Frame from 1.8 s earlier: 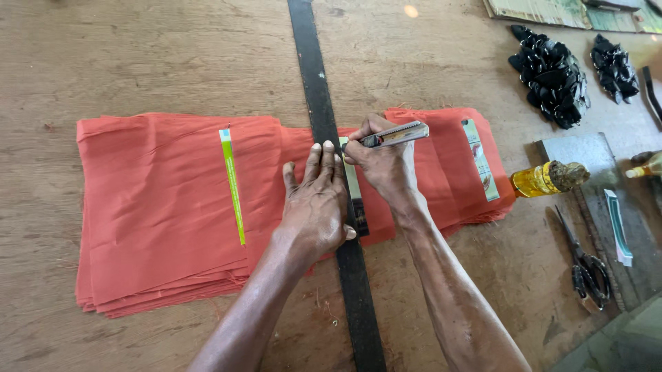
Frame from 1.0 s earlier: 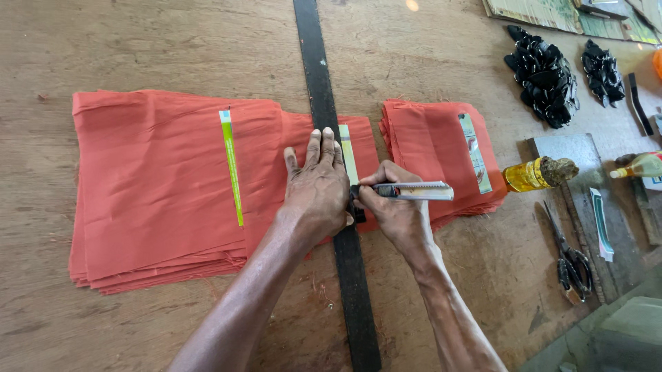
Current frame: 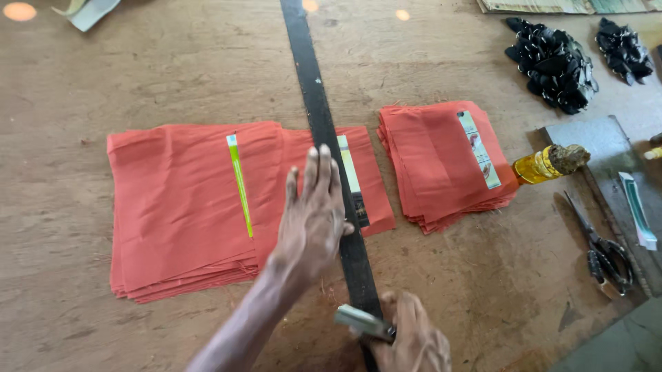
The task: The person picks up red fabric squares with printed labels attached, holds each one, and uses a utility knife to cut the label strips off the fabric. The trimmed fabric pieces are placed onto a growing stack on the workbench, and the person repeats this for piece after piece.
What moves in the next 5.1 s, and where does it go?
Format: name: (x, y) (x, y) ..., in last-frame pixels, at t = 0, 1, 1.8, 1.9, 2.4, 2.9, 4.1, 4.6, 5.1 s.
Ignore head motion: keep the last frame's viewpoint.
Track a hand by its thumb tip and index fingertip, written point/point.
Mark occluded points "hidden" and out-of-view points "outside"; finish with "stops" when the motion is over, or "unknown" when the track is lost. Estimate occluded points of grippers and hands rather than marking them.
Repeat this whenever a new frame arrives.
silver utility knife: (370, 325) (482, 296) (482, 300) (482, 288) (510, 294) (460, 286) (417, 277) (413, 283) (425, 311)
long dark metal ruler: (333, 178) (379, 174) (364, 162) stops
red fabric square with cream and black label: (321, 188) (321, 188) (355, 273) (367, 290) (346, 306) (346, 301) (334, 306) (325, 296) (322, 276)
left hand: (349, 232)/(329, 165) (345, 211)/(325, 191) (377, 269)/(367, 228) (394, 290)/(388, 245) (377, 262)/(375, 242) (365, 235)/(368, 228) (355, 235)/(351, 230) (347, 230)/(347, 228) (330, 211)/(334, 209)
right hand: (372, 325)/(393, 292) (456, 304)/(453, 311) (451, 299)/(452, 290) (443, 296)/(456, 303) (480, 272)/(457, 267) (417, 267)/(424, 263) (380, 259)/(387, 252) (375, 265)/(381, 258) (379, 292)/(385, 286)

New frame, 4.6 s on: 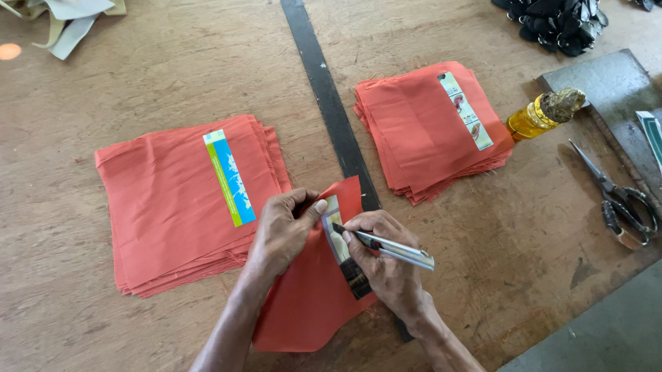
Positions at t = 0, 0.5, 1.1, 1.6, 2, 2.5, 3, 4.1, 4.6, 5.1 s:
silver utility knife: (385, 246) (401, 271) (411, 275) (505, 264) (461, 245) (610, 265) (475, 283) (395, 281) (388, 280) (408, 294)
red fabric square with cream and black label: (314, 271) (310, 252) (313, 256) (314, 259) (333, 263) (426, 203) (443, 125) (437, 124) stops
red fabric square with blue and green label: (188, 202) (188, 202) (188, 202) (188, 202) (188, 202) (188, 202) (188, 202) (191, 193) (189, 178) (232, 182)
left hand: (324, 205)/(327, 203) (305, 188)/(311, 186) (308, 192)/(313, 177) (324, 203)/(316, 184) (354, 234)/(352, 203) (435, 160)/(423, 146) (467, 62)/(463, 56) (260, 210)/(251, 204) (149, 178)/(153, 177) (281, 190)/(277, 192)
right hand: (347, 233)/(351, 226) (356, 259)/(359, 252) (367, 266)/(371, 261) (462, 254)/(449, 243) (406, 249)/(418, 253) (546, 239)/(536, 230) (455, 265)/(439, 270) (368, 278)/(358, 282) (360, 277)/(366, 264) (394, 308)/(422, 279)

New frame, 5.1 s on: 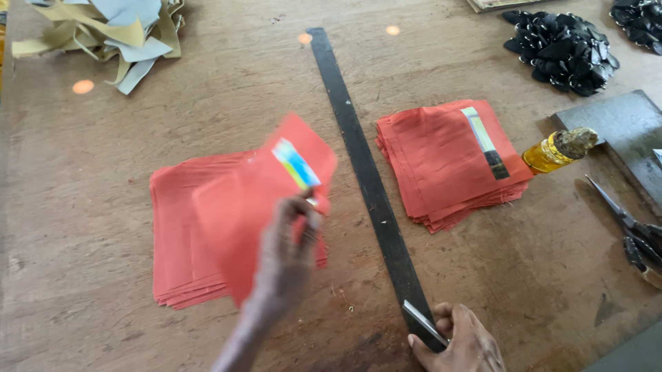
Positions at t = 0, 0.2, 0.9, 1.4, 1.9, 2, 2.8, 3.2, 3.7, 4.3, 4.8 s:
silver utility knife: (426, 324) (442, 311) (513, 306) (450, 352) (447, 349) (443, 345) (437, 340) (439, 341) (437, 342) (430, 340) (424, 344)
long dark metal ruler: (364, 170) (366, 169) (377, 172) (334, 193) (335, 187) (334, 188) (337, 184) (336, 183) (338, 183) stops
red fabric square with blue and green label: (264, 207) (322, 232) (326, 222) (333, 217) stops
left hand: (311, 217)/(307, 218) (352, 249)/(345, 241) (349, 233)/(341, 196) (333, 213)/(325, 176) (355, 213)/(350, 183) (355, 214)/(351, 184) (355, 214)/(350, 184) (361, 219)/(349, 185) (371, 237)/(349, 183) stops
right hand: (412, 338)/(441, 310) (421, 335)/(445, 317) (473, 320)/(463, 303) (412, 356)/(409, 337) (413, 350)/(414, 342) (410, 349)/(415, 344) stops

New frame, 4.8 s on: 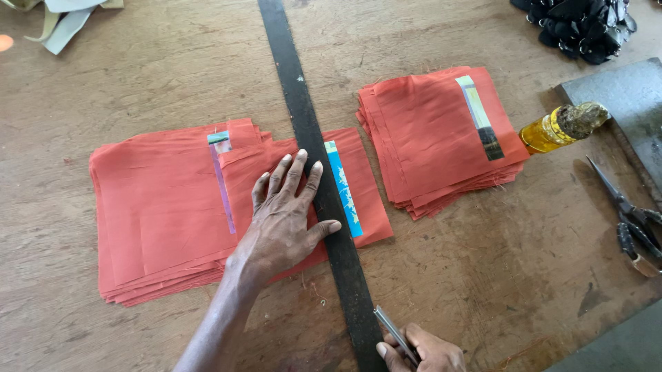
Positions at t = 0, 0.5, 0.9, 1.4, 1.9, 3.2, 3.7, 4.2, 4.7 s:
silver utility knife: (397, 336) (457, 299) (426, 185) (372, 145) (365, 143) (378, 190) (389, 227) (394, 269) (380, 316)
left hand: (339, 226)/(316, 165) (338, 227)/(315, 162) (338, 231)/(315, 159) (335, 231)/(313, 154) (334, 232)/(311, 156) (328, 216)/(315, 161) (330, 217)/(313, 161) (328, 233)/(303, 165) (326, 269)/(316, 225)
right hand: (381, 343)/(393, 336) (426, 299)/(415, 302) (383, 182)/(390, 171) (338, 141)/(342, 137) (329, 140)/(334, 140) (334, 189)/(335, 188) (341, 220)/(344, 221) (377, 259)/(371, 249) (361, 341)/(393, 314)

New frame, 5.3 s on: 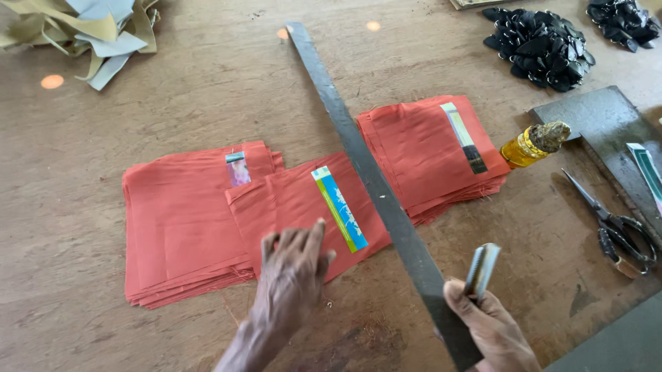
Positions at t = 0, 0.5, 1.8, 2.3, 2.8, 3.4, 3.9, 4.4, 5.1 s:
silver utility knife: (479, 277) (438, 294) (422, 280) (403, 291) (408, 306) (465, 298) hidden hidden (463, 322)
long dark metal ruler: (372, 176) (364, 171) (357, 157) stops
red fabric square with blue and green label: (308, 222) (312, 240) (329, 275) (323, 266) (321, 260) (348, 256) (420, 187) (431, 156) (432, 154)
left hand: (330, 255)/(317, 220) (325, 196)/(314, 186) (337, 249)/(333, 222) (333, 228)/(328, 209) (325, 220)/(321, 201) (331, 202)/(326, 199) (455, 146)/(448, 140) (463, 103)/(460, 94) (404, 134)/(411, 109)
right hand: (454, 285)/(451, 304) (428, 295)/(435, 297) (382, 265)/(380, 255) (363, 275)/(364, 267) (368, 289)/(368, 281) (443, 293)/(441, 274) (411, 332)/(410, 311) (402, 328)/(397, 315) (412, 312)/(405, 317)

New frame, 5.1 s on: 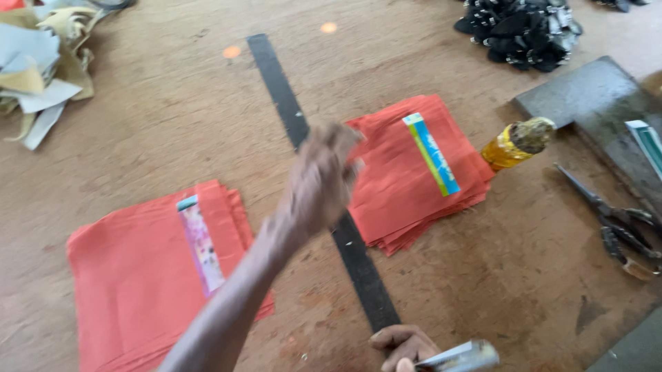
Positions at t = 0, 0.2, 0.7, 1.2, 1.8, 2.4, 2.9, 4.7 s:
silver utility knife: (455, 360) (432, 346) (325, 322) (246, 285) (392, 346) (409, 357) (449, 317) (405, 353)
long dark metal ruler: (325, 184) (325, 184) (325, 184) (325, 184) (325, 184) (326, 191) (321, 191) (293, 205)
red fabric square with pink and purple label: (160, 279) (160, 279) (165, 270) (162, 258) (160, 247) (247, 238) (276, 240) (282, 235)
left hand: (358, 165)/(360, 136) (311, 258)/(310, 234) (207, 285)/(205, 276) (138, 264)/(148, 268) (153, 267)/(162, 267) (258, 275)/(241, 233) (289, 269)/(278, 226) (287, 214)/(272, 183)
right hand: (397, 354)/(392, 357) (389, 352)/(386, 350) (300, 334)/(290, 328) (224, 300)/(229, 291) (373, 366)/(409, 328) outside/(426, 363) (420, 345)/(414, 329) (390, 366)/(389, 354)

